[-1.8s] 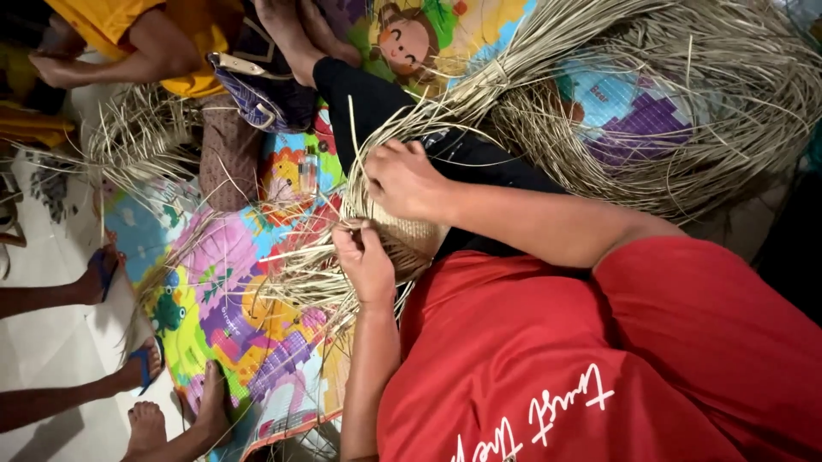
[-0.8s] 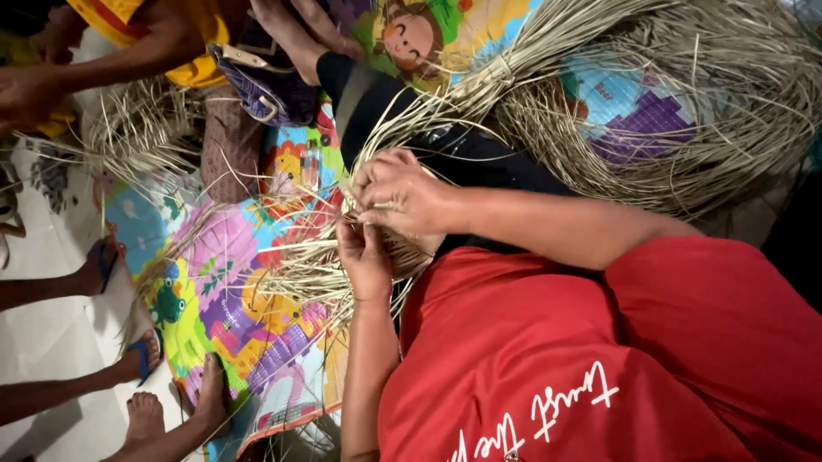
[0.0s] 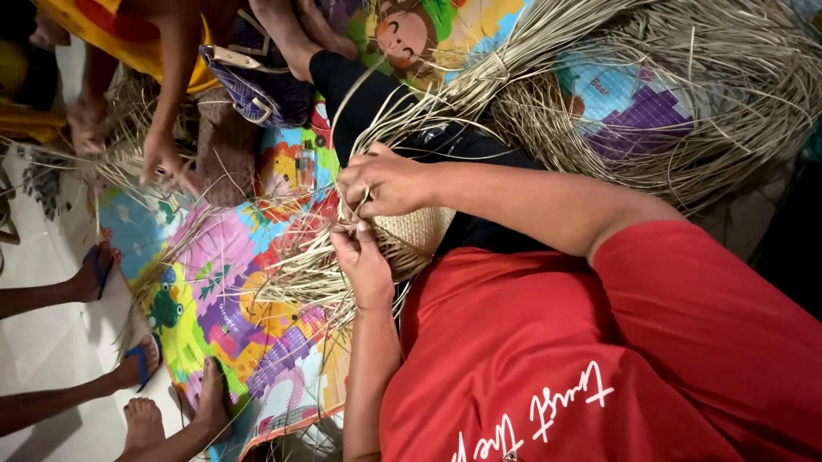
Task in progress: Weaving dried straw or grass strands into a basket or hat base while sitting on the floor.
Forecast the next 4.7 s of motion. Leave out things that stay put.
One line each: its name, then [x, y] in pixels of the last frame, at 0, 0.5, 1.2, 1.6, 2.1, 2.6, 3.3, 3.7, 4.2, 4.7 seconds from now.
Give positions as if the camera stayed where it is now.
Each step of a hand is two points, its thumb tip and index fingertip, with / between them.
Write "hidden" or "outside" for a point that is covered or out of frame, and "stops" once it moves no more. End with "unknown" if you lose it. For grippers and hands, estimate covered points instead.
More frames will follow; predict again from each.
right hand: [359, 217]/[364, 218] [365, 225]/[367, 211] [360, 214]/[366, 203] [364, 198]/[376, 189] [350, 210]/[373, 204] [363, 220]/[376, 206] [373, 214]/[380, 199] [369, 211]/[373, 201] [363, 216]/[370, 200] [359, 204]/[359, 200]

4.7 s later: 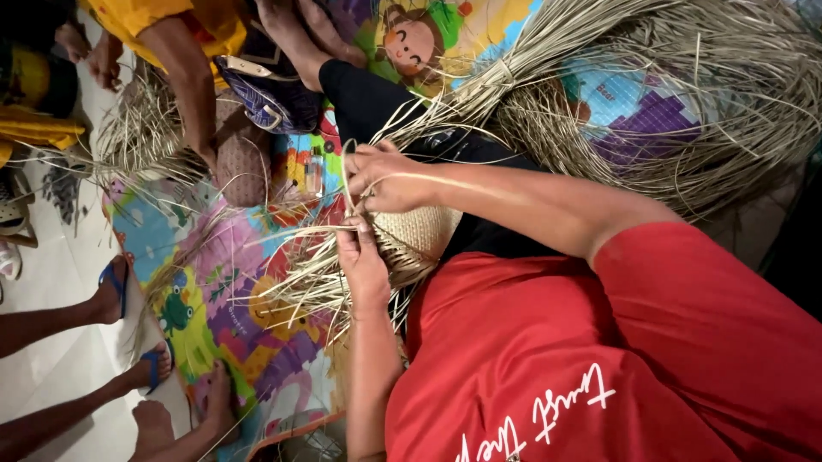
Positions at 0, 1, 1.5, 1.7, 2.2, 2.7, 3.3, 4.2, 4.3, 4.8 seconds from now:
left hand: [363, 225]/[367, 227] [362, 220]/[360, 224] [371, 218]/[367, 219] [364, 213]/[361, 215] [363, 219]/[361, 217] [363, 220]/[367, 220] [366, 218]/[361, 213] stops
right hand: [363, 210]/[363, 206] [369, 198]/[377, 193] [363, 216]/[371, 211] [365, 213]/[375, 206] [355, 211]/[366, 198] [361, 207]/[364, 199] [361, 204]/[363, 203] [358, 209]/[365, 205] [361, 209]/[369, 205] [372, 198]/[378, 196]

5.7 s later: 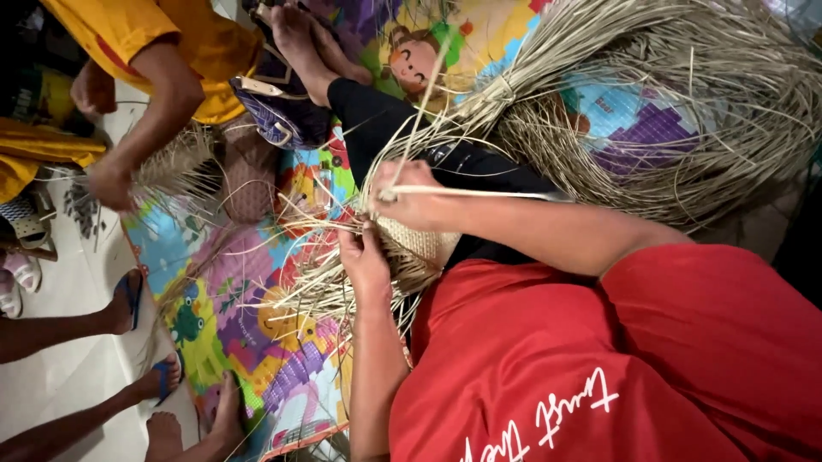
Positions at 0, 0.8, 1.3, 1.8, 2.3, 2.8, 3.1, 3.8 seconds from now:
partly woven straw basket: [411, 239] [413, 236] [415, 237] [414, 230] [391, 205] [405, 219] stops
left hand: [371, 225]/[368, 219] [366, 225]/[364, 220] [370, 226]/[364, 219] [370, 228]/[362, 223] [383, 244]/[372, 243] [399, 240]/[392, 241] [399, 242]/[394, 242] [284, 349]/[292, 340]
right hand: [372, 209]/[379, 200] [364, 217]/[369, 214] [373, 216]/[378, 211] [388, 177]/[393, 176] [401, 164]/[401, 165] [410, 241]/[411, 215] [400, 242]/[411, 232] [410, 231]/[415, 225]

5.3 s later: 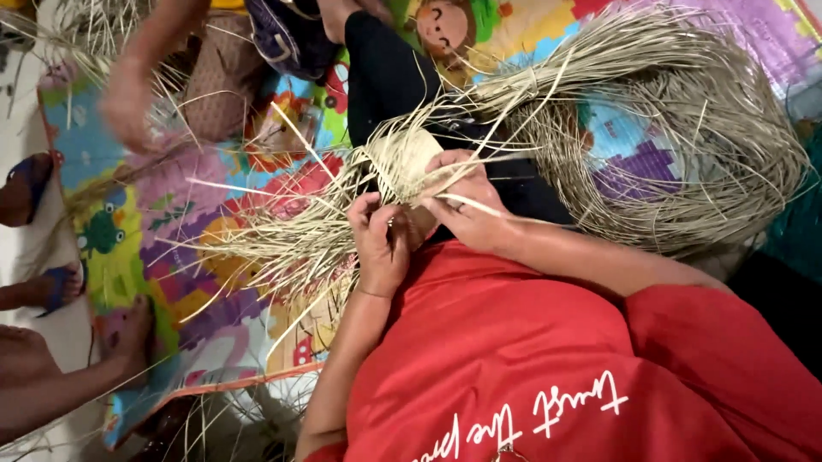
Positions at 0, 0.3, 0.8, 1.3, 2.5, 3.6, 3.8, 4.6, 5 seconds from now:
right hand: [423, 197]/[422, 194] [416, 200]/[421, 192] [409, 210]/[412, 205] [424, 200]/[423, 197] [422, 198]/[415, 199] [415, 198]/[418, 193] [412, 204]/[422, 207] [413, 199]/[422, 196] [431, 195]/[433, 189]

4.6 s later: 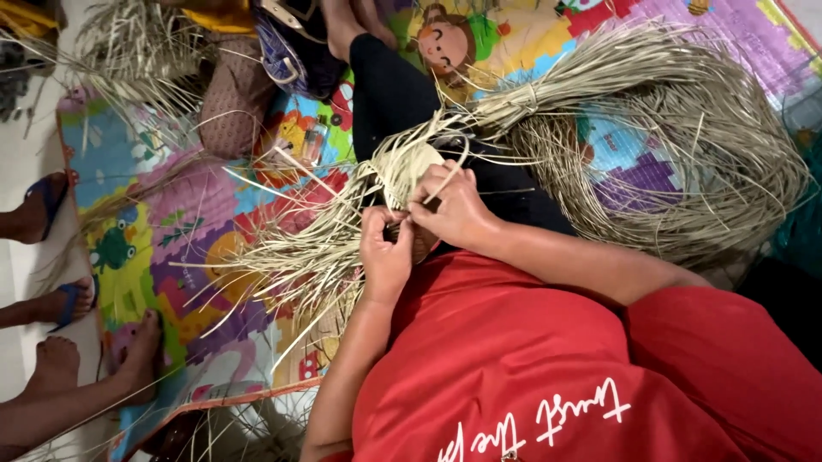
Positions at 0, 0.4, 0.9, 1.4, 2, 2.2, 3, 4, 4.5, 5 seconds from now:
left hand: [410, 219]/[403, 221] [411, 219]/[406, 222] [415, 220]/[409, 219] [271, 263]/[257, 271] [412, 219]/[404, 209] [413, 220]/[402, 214] [410, 226]/[407, 222] [410, 221]/[406, 219] [413, 225]/[410, 219] [416, 232]/[411, 222]
right hand: [410, 208]/[419, 205] [428, 204]/[430, 198] [412, 214]/[411, 211] [407, 208]/[412, 204] [410, 210]/[415, 208] [405, 209]/[411, 207] [410, 223]/[403, 218] [409, 220]/[399, 215] [414, 226]/[414, 220] [425, 230]/[419, 230]

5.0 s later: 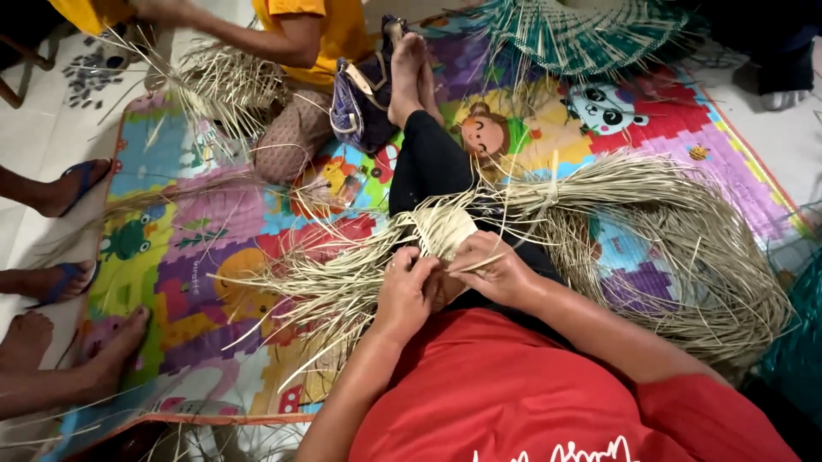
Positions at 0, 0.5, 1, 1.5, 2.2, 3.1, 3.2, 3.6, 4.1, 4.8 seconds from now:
partly woven straw basket: [443, 244] [443, 244] [441, 245] [442, 246] [440, 241] [438, 250] [436, 249] [441, 252] [441, 260] [437, 260]
left hand: [439, 276]/[438, 265] [437, 275]/[441, 269] [437, 271]/[434, 268] [439, 269]/[434, 271] [437, 266]/[431, 267] [425, 275]/[420, 273] [426, 275]/[421, 273] [424, 277]/[419, 277] [422, 283]/[417, 283] [420, 284]/[414, 281]
right hand: [453, 271]/[449, 270] [442, 257]/[440, 257] [431, 255]/[430, 253] [431, 257]/[427, 250] [447, 246]/[452, 248] [434, 262]/[435, 255] [440, 259]/[441, 252] [459, 250]/[458, 224] [481, 245]/[477, 239] [479, 173]/[479, 176]

